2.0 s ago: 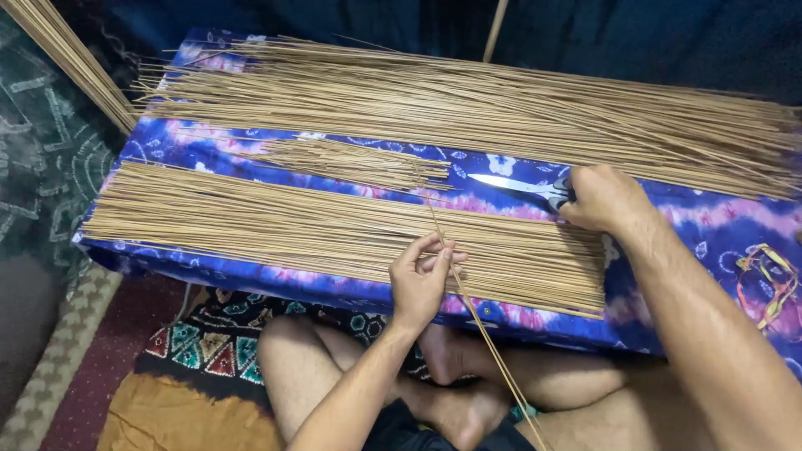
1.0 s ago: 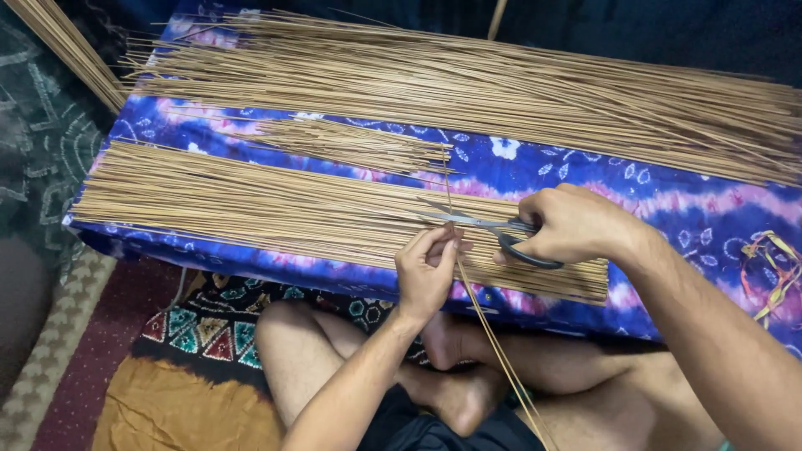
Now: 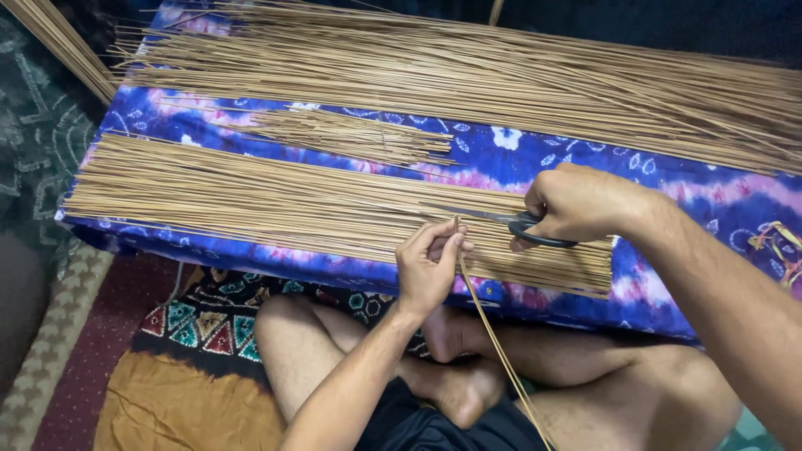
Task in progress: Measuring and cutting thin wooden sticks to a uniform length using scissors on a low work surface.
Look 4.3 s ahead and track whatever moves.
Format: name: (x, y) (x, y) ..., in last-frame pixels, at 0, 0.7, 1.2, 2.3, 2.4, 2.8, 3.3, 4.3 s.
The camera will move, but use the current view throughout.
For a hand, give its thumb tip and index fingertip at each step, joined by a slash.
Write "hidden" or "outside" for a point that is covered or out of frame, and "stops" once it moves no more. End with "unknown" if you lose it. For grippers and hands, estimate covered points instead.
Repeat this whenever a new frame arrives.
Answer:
black-handled scissors: (509, 219) (541, 161) stops
pair of thin wooden sticks: (500, 351) (501, 346) (532, 344) (686, 316) (685, 311) (598, 266) (496, 251) (349, 232)
left hand: (459, 236)/(459, 222) (457, 238)/(453, 222) (444, 206)/(434, 194) (487, 252)/(486, 250) (486, 255)/(481, 255) (413, 232)/(415, 232) (453, 249)/(454, 249) (459, 252)/(458, 251)
right hand: (519, 248)/(557, 236) (574, 184)/(574, 161) (495, 236)/(482, 246) (499, 261)/(495, 259) (499, 265)/(495, 263) (561, 259)/(556, 259) (538, 263)/(537, 263) (533, 263)/(531, 262)

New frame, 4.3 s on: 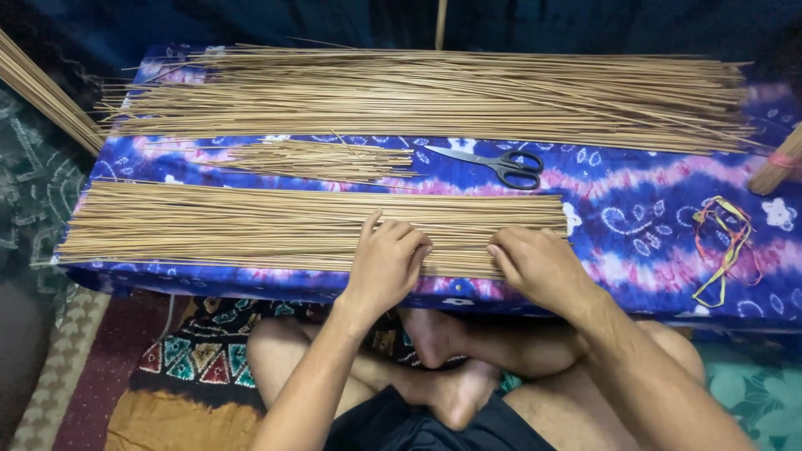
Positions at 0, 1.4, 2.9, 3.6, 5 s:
left hand: (427, 248)/(427, 248) (436, 240)/(432, 238) (357, 216)/(351, 202) (355, 211)/(352, 202) (346, 214)/(351, 206)
right hand: (496, 250)/(496, 251) (567, 246)/(568, 235) (429, 190)/(428, 183) (349, 145)/(353, 146) (443, 113)/(445, 113)

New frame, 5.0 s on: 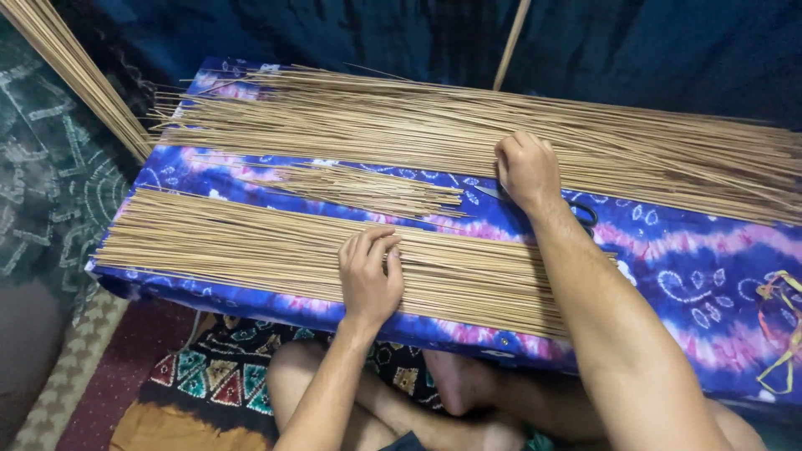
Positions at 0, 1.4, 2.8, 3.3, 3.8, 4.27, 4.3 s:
left hand: (395, 248)/(401, 241) (385, 233)/(401, 221) (395, 222)/(399, 225) (397, 219)/(397, 217) (395, 217)/(399, 218) (394, 223)/(398, 226) (393, 224)/(398, 225)
right hand: (499, 153)/(501, 153) (490, 178)/(496, 175) stops

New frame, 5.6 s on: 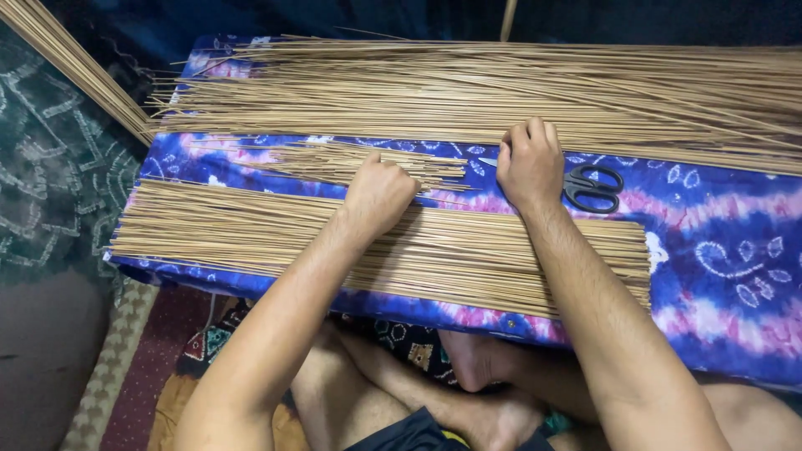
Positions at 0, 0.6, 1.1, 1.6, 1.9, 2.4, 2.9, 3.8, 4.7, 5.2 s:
pair of thin wooden sticks, one longer: hidden hidden hidden hidden hidden hidden hidden (365, 233) (391, 247) (342, 239)
left hand: (397, 189)/(402, 193) (393, 196)/(410, 185) (396, 206)/(404, 191) (391, 202)/(404, 185) (394, 202)/(408, 189) (390, 198)/(402, 193) (405, 205)/(403, 205) (480, 217)/(481, 213) (484, 257)/(476, 258) (477, 254)/(475, 253)
right hand: (504, 151)/(508, 145) (503, 152)/(507, 145) (502, 152)/(506, 145) (502, 152)/(506, 146) (504, 151)/(508, 145) (501, 152)/(505, 146) (503, 150)/(505, 144) (507, 218)/(502, 217) (545, 268)/(544, 260) (600, 271)/(605, 266)

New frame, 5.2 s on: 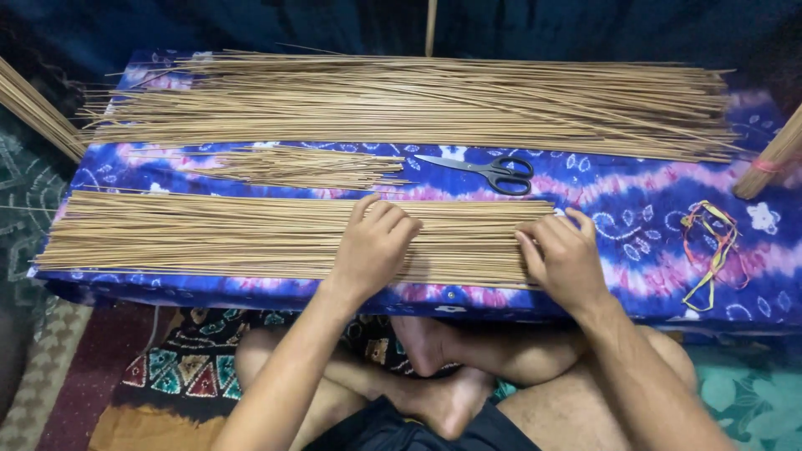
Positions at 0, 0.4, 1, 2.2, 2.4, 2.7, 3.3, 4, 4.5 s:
pair of thin wooden sticks, one longer: (294, 223) (295, 217) (310, 222) (315, 223) (313, 236) (321, 257) (312, 264) (309, 271) (305, 267)
left hand: (418, 228)/(417, 227) (442, 224)/(443, 227) (430, 241)/(430, 236) (426, 240)/(434, 227) (421, 248)/(443, 226) (446, 244)/(442, 239) (437, 258)/(444, 256) (444, 266)/(449, 268) (438, 257)/(436, 260)
right hand: (517, 237)/(520, 232) (544, 235)/(545, 227) (548, 235)/(543, 227) (564, 243)/(557, 240) (581, 244)/(584, 231) (599, 235)/(601, 222) (575, 246)/(596, 226) (503, 262)/(510, 224) (482, 263)/(479, 264)

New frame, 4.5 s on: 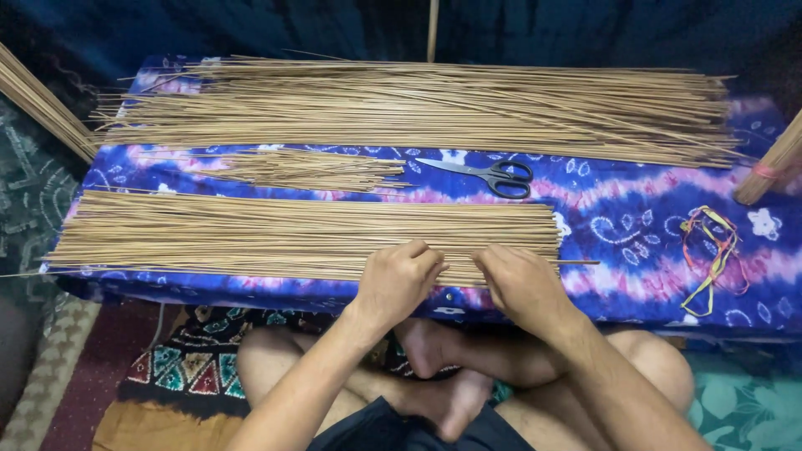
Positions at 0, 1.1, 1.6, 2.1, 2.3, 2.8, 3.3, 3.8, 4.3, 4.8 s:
pair of thin wooden sticks, one longer: (307, 267) (449, 264) (513, 263) (548, 287) (581, 294) (585, 310) (589, 331) (533, 306) (492, 319) (464, 319)
left hand: (439, 260)/(437, 263) (434, 258)/(437, 234) (404, 252)/(406, 229) (434, 264)/(436, 237) (412, 256)/(411, 230) (434, 266)/(437, 239) (441, 270)/(444, 245) (426, 254)/(421, 252) (419, 231)/(415, 223) (419, 237)/(412, 229)
right hand: (483, 267)/(480, 268) (480, 278)/(468, 270) (519, 274)/(505, 263) (486, 284)/(471, 274) (509, 283)/(494, 270) (485, 287)/(467, 271) (488, 292)/(470, 279) (498, 278)/(474, 268) (470, 286)/(450, 268) (469, 285)/(457, 270)

